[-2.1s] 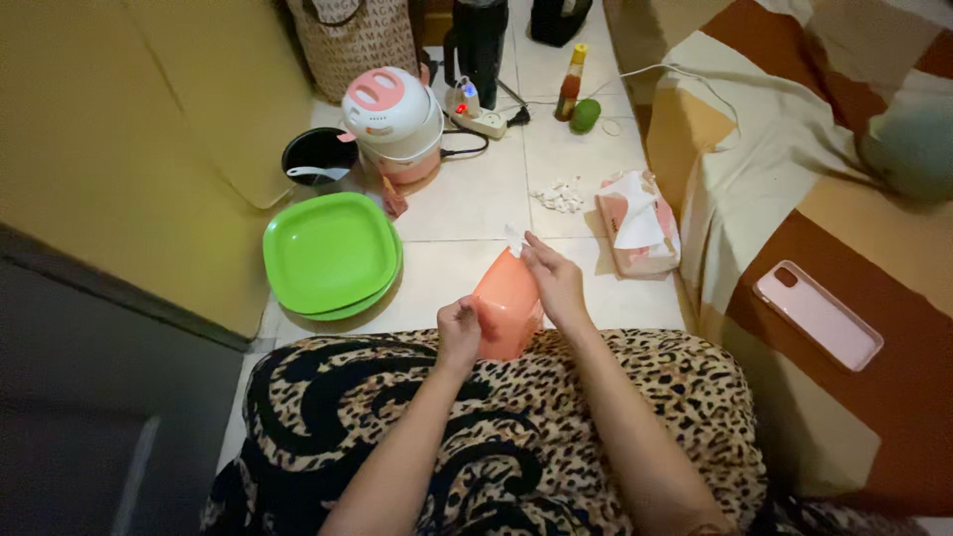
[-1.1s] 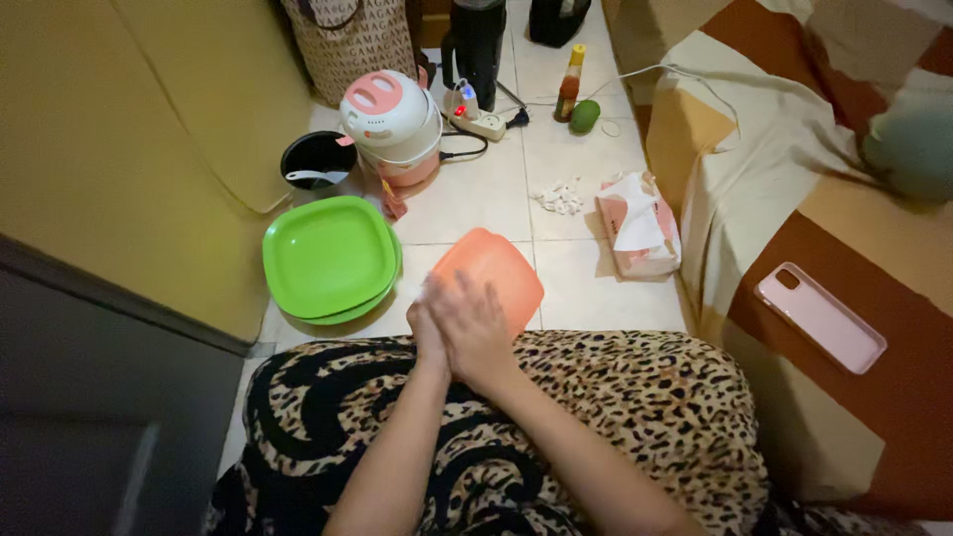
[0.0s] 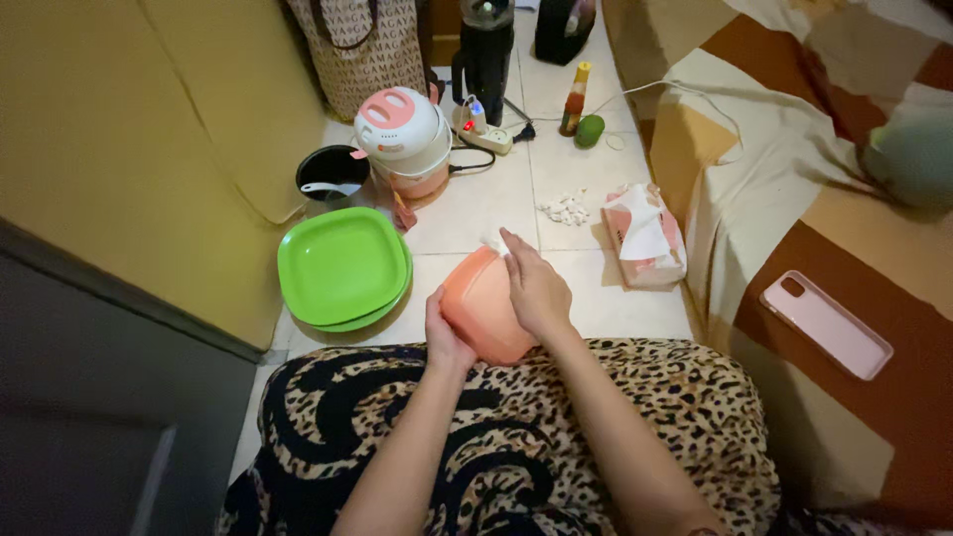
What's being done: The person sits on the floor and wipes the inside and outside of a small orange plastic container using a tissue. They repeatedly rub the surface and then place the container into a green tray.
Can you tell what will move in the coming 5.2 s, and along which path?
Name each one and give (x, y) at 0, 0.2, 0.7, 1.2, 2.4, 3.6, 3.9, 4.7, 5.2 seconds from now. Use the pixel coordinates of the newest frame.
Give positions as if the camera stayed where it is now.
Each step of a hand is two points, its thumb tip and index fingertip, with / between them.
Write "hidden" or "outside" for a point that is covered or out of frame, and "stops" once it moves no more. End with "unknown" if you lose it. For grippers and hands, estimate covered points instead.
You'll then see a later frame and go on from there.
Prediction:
orange plastic container: (488, 305) (509, 300) (488, 303) (502, 280) (508, 303) (503, 292) (498, 292) (509, 280) (513, 282)
crumpled white tissue: (493, 244) (524, 239) (460, 287) (467, 284) (501, 308) hidden hidden (563, 243) (455, 271)
left hand: (439, 290)/(466, 277) (472, 288)/(495, 276) (457, 284)/(482, 269) (501, 321)/(507, 310) (502, 342)/(520, 326) (454, 289)/(485, 271) (452, 296)/(477, 278) (447, 288)/(484, 278) (454, 290)/(456, 324)
right hand: (509, 256)/(505, 230) (530, 253)/(523, 233) (485, 317)/(478, 274) (491, 310)/(486, 279) (504, 248)/(516, 246) (527, 261)/(543, 227) (491, 285)/(514, 229) (564, 271)/(561, 241) (477, 307)/(468, 280)

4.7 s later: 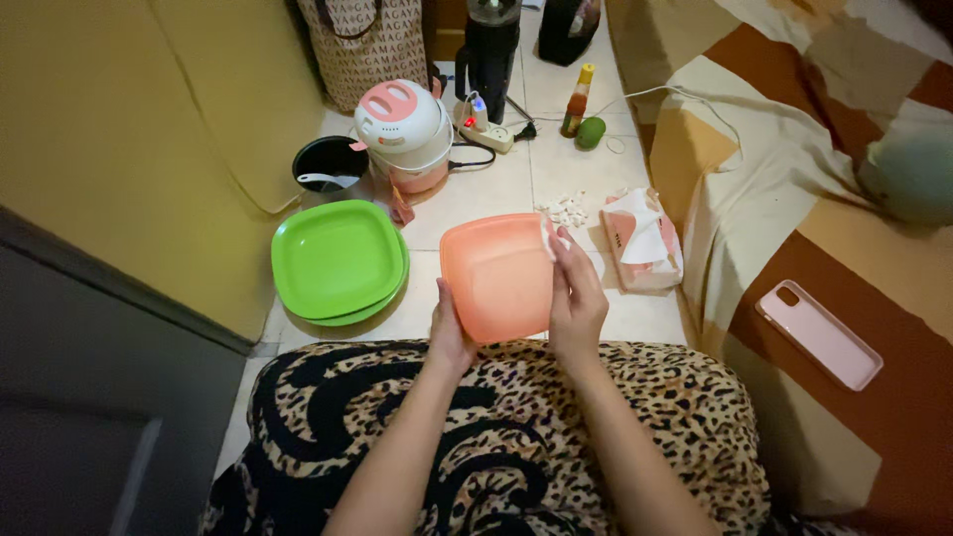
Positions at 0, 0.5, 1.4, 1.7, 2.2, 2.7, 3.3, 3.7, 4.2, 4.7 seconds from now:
orange plastic container: (500, 277) (505, 279) (500, 296) (497, 303) (479, 278) (490, 282) (499, 283) (463, 266) (489, 283) (482, 276)
crumpled white tissue: (557, 241) (446, 266) (475, 273) (519, 257) (545, 244) (461, 276) (482, 271) (497, 267) (517, 220) (420, 292)
left hand: (437, 283)/(474, 273) (443, 286)/(445, 320) (469, 289)/(451, 326) (463, 290)/(447, 326) (414, 279)/(437, 278) (430, 281)/(455, 278) (434, 294)/(454, 276) (416, 284)/(437, 269) (432, 280)/(460, 272) (421, 287)/(447, 279)
right hand: (557, 269)/(555, 239) (468, 304)/(460, 276) (500, 283)/(490, 248) (523, 262)/(507, 235) (545, 260)/(535, 243) (492, 281)/(475, 246) (432, 308)/(429, 276) (504, 297)/(503, 262) (512, 231)/(519, 223) (435, 322)/(433, 289)

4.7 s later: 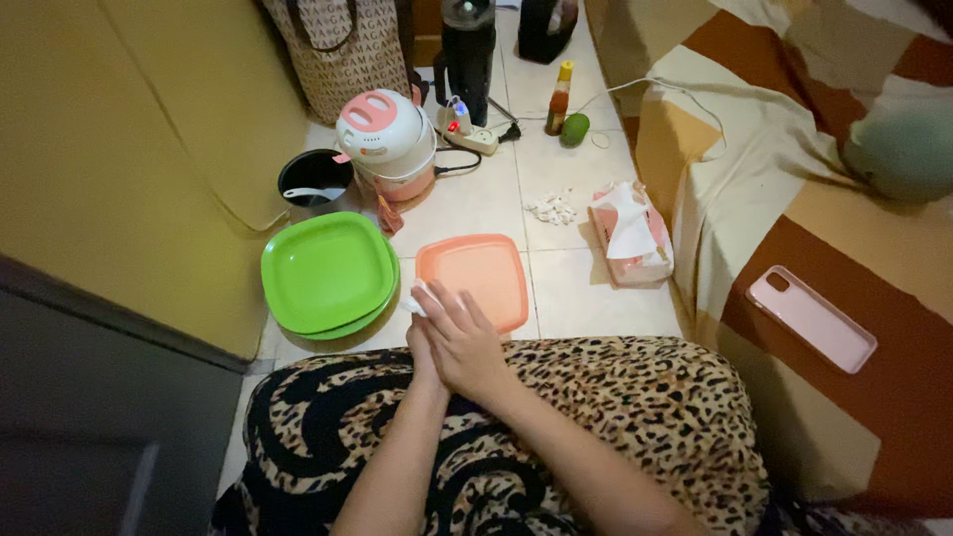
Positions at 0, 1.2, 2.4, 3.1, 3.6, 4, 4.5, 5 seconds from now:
orange plastic container: (474, 283) (464, 268) (507, 294) (491, 295) (515, 299) (505, 301) (508, 307) (512, 313)
crumpled white tissue: (411, 304) (441, 321) hidden (486, 278) (460, 299) (500, 339) (468, 299) (455, 318)
left hand: (415, 298)/(441, 289) (413, 296)/(432, 294) (468, 299)/(453, 277) (446, 300)/(466, 270) (463, 303)/(480, 276) (463, 312)/(455, 275) (457, 312)/(457, 281) (434, 294)/(469, 287)
right hand: (428, 333)/(424, 300) (445, 347)/(449, 315) (474, 338)/(493, 337) (531, 269)/(520, 262) (467, 311)/(460, 303) (503, 328)/(507, 314) (483, 292)/(479, 278) (454, 315)/(451, 303)

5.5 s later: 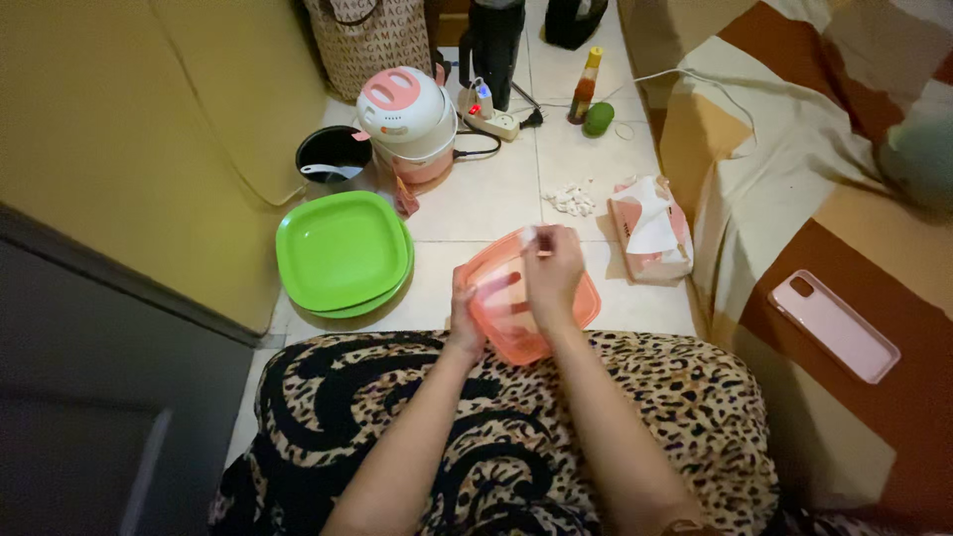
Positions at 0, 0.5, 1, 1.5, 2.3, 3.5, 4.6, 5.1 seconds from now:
orange plastic container: (524, 295) (524, 292) (516, 304) (512, 290) (510, 250) (521, 257) (538, 268) (550, 285)
crumpled white tissue: (532, 240) (479, 309) (502, 301) (524, 295) hidden hidden hidden hidden
left hand: (472, 282)/(483, 260) (465, 283)/(472, 260) (483, 291)/(485, 260) (493, 293)/(476, 252) (459, 235)/(470, 217) (466, 242)/(480, 227) (482, 247)/(498, 233) (493, 262)/(512, 247)
right hand: (526, 241)/(530, 236) (478, 314)/(479, 306) (542, 289)/(539, 277) (535, 298)/(533, 291) (534, 271)/(541, 270) (539, 280)/(537, 276) (556, 278)/(555, 279) (533, 257)/(534, 255)

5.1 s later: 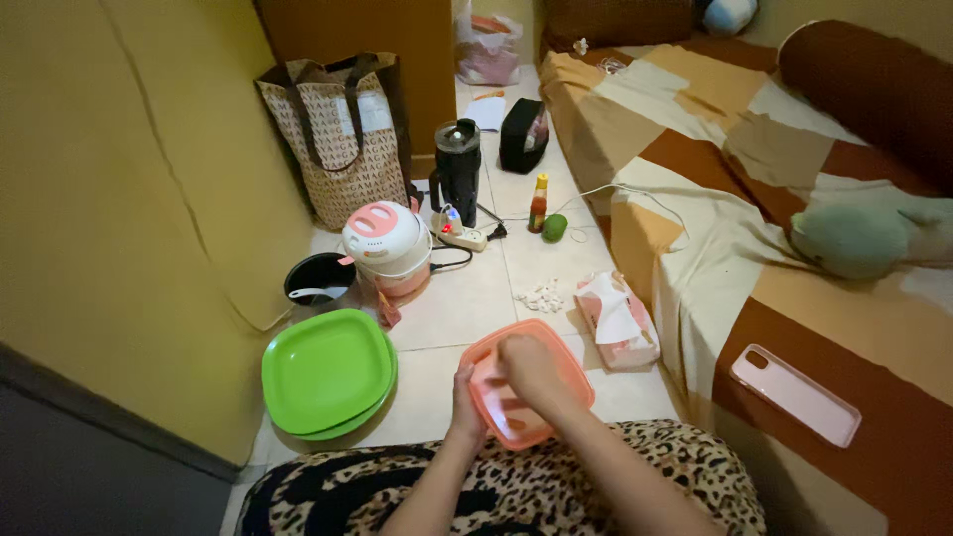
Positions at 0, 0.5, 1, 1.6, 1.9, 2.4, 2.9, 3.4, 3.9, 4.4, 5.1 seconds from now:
orange plastic container: (526, 383) (509, 367) (511, 373) (505, 378) (498, 375) (484, 345) (504, 353) (499, 369) (493, 359) (502, 361) (506, 365)
crumpled white tissue: hidden hidden hidden hidden hidden (573, 333) (472, 372) (473, 387) (492, 383) (473, 381) hidden
left hand: (469, 366)/(486, 350) (455, 358)/(468, 342) (461, 361)/(469, 345) (454, 354)/(466, 356) (443, 344)/(474, 348) (426, 350)/(444, 339) (454, 352)/(466, 352) (470, 376)/(474, 355) (494, 365)/(489, 345) (439, 352)/(478, 342) (482, 386)/(488, 373)
right hand: (507, 358)/(507, 356) (501, 415)/(497, 415) (522, 368)/(520, 363) (481, 428)/(491, 432) (503, 383)/(503, 391) (562, 331)/(564, 341) (475, 342)/(467, 322) (477, 353)/(476, 342) (500, 314)/(494, 319) (479, 389)/(476, 348) (467, 362)/(465, 354)

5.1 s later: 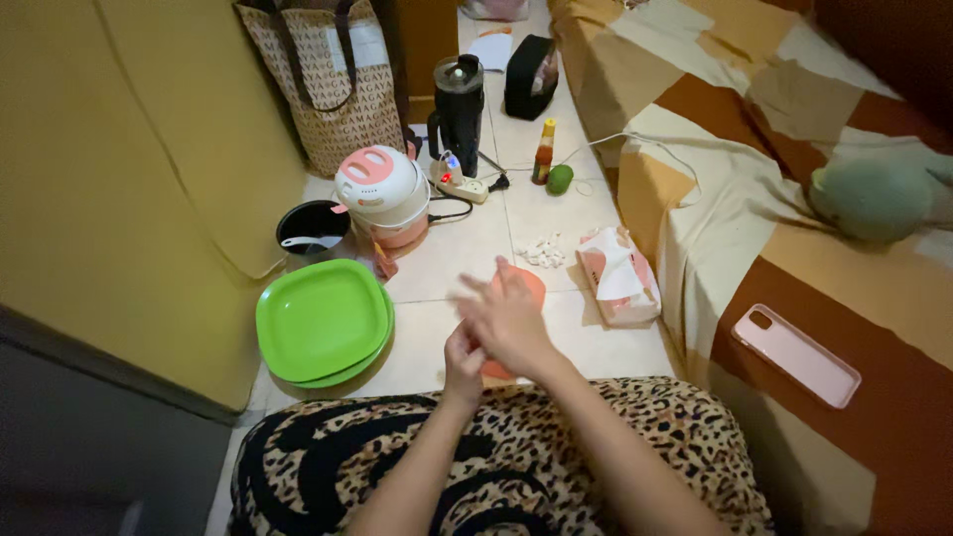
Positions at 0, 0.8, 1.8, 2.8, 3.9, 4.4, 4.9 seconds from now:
orange plastic container: (511, 319) (533, 310) (513, 320) (527, 325) (518, 323) (514, 331) (523, 333)
left hand: (486, 340)/(492, 326) (521, 354)/(500, 345) (450, 307)/(453, 342) (451, 314)/(469, 306) (437, 311)/(484, 326) (446, 318)/(472, 358) (461, 317)/(479, 353)
right hand: (471, 315)/(469, 307) (465, 307)/(502, 309) (466, 325)/(459, 295) (451, 325)/(449, 295) (493, 311)/(491, 271) (536, 256)/(532, 231) (500, 295)/(491, 264)

